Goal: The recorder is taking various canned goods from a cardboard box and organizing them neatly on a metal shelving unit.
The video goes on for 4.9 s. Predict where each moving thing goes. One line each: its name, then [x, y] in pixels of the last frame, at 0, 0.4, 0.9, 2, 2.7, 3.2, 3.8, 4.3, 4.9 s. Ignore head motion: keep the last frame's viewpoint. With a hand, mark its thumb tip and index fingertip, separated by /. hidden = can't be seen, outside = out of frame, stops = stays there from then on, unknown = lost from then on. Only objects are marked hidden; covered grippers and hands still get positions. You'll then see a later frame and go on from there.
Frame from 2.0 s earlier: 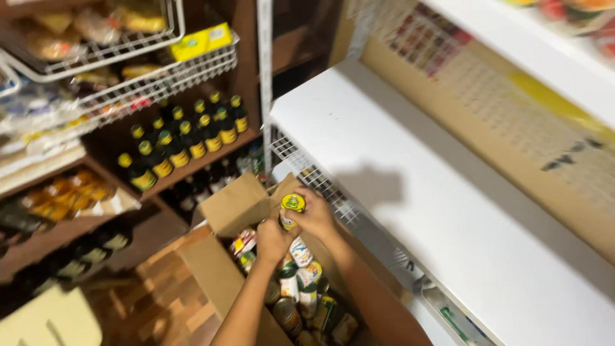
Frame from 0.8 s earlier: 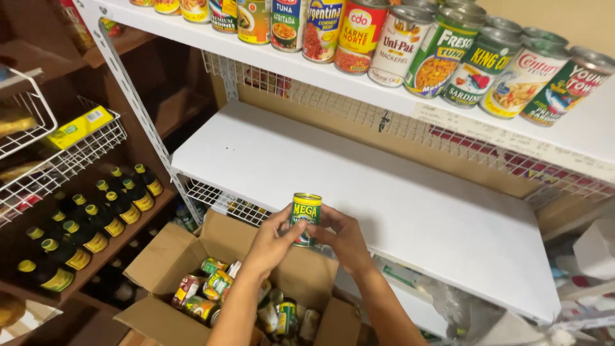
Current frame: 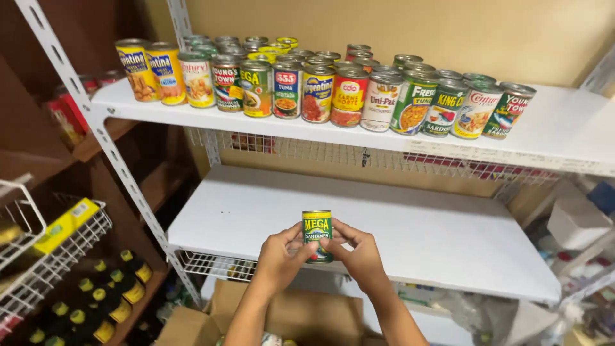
green Mega sardines can with yellow top: [317, 235] [271, 172] [262, 105] [266, 89] [262, 91] [260, 89] [261, 87] [256, 93] [256, 93]
left hand: [316, 243]/[314, 220] [276, 181]/[271, 155] [271, 117]/[261, 88] [274, 106]/[261, 84] [262, 109]/[258, 101] [261, 108]/[257, 106] [261, 106]/[258, 105] [261, 114]/[257, 109] [296, 246]/[293, 237]
right hand: [323, 241]/[325, 218] [282, 183]/[298, 156] [272, 119]/[289, 89] [278, 106]/[294, 84] [278, 106]/[285, 109] [278, 107]/[285, 109] [278, 111]/[283, 112] [279, 117]/[288, 117] [322, 266]/[318, 266]

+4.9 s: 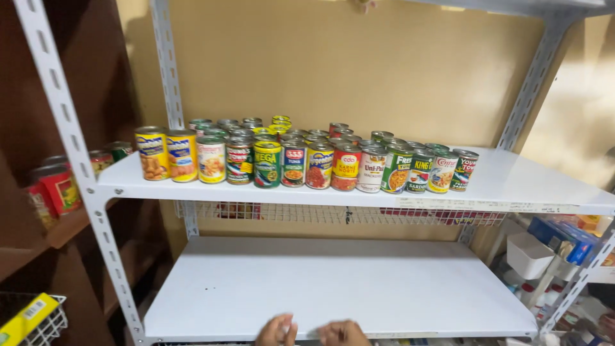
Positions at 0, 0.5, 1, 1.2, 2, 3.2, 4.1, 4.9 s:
white Uni-Pak mackerel can: hidden hidden outside outside outside outside [402, 197] [406, 178]
right hand: [322, 331]/[317, 332] outside outside outside outside [324, 344]/[323, 333] [389, 205]/[404, 175] [385, 187]/[398, 165]

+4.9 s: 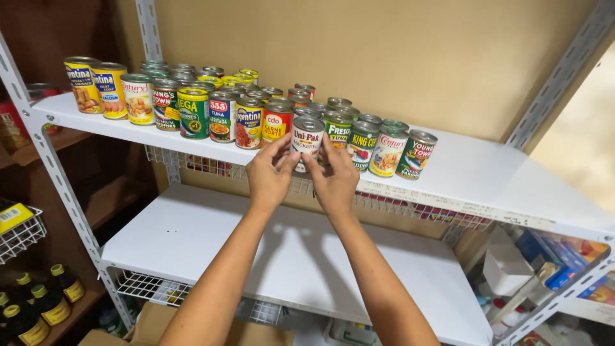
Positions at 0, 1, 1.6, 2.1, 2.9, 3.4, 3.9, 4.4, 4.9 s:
left hand: [297, 154]/[290, 133] [300, 159]/[291, 151] [296, 156]/[289, 158] [297, 154]/[291, 157] [268, 250]/[264, 251] outside outside outside outside
right hand: [305, 156]/[325, 132] [309, 158]/[326, 140] [307, 154]/[319, 153] [306, 150]/[319, 152] [276, 244]/[278, 244] outside outside outside outside

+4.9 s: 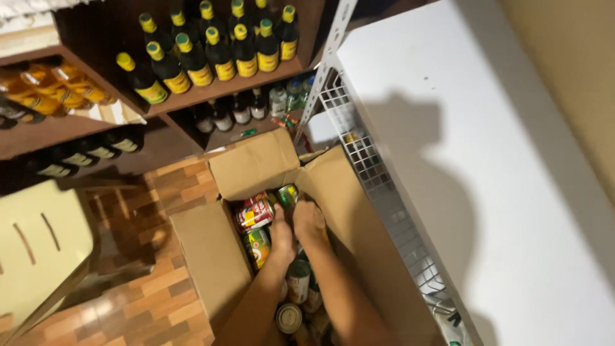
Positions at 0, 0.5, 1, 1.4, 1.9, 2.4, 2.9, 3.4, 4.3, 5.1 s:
olive and yellow Mega can: [287, 196] [285, 192] [286, 204] [295, 208] [304, 211] outside outside hidden hidden hidden
left hand: [277, 203]/[297, 199] [275, 207]/[289, 206] [281, 211]/[288, 205] [287, 209]/[294, 208] [302, 214]/[300, 208] [471, 317]/[459, 277] outside unknown
right hand: [298, 199]/[302, 199] [296, 196]/[297, 199] [290, 209]/[298, 193] [299, 203]/[308, 193] [310, 210]/[317, 200] [486, 319]/[482, 291] outside outside unknown

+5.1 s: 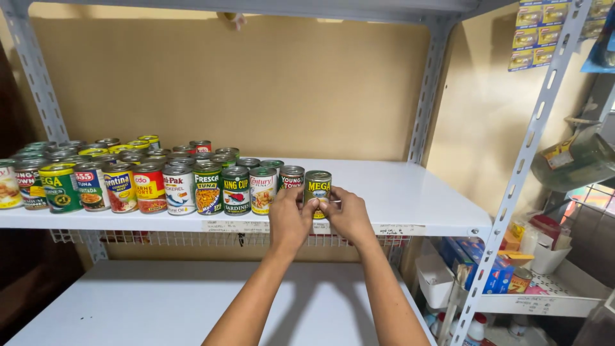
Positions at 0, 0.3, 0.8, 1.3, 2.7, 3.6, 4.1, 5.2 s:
left hand: [315, 200]/[305, 189] [316, 197]/[307, 195] [316, 198]/[311, 198] [316, 202]/[311, 198] outside outside outside outside
right hand: [320, 203]/[328, 188] [321, 201]/[328, 189] [321, 201]/[328, 189] [323, 202]/[332, 186] outside outside outside outside

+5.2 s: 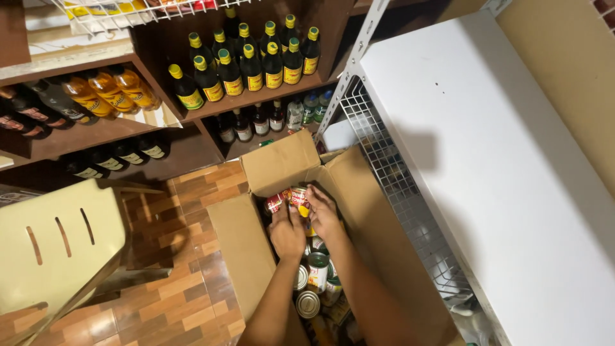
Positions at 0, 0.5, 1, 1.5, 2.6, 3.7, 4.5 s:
red Young's Town sardines can: [299, 200] [301, 207] [347, 222] [496, 295] hidden hidden hidden
left hand: [293, 211]/[284, 201] [288, 208]/[287, 206] [342, 225]/[335, 213] [504, 300]/[483, 284] unknown
right hand: [311, 191]/[308, 185] [306, 197]/[299, 196] [350, 232]/[349, 209] [515, 311]/[501, 285] unknown

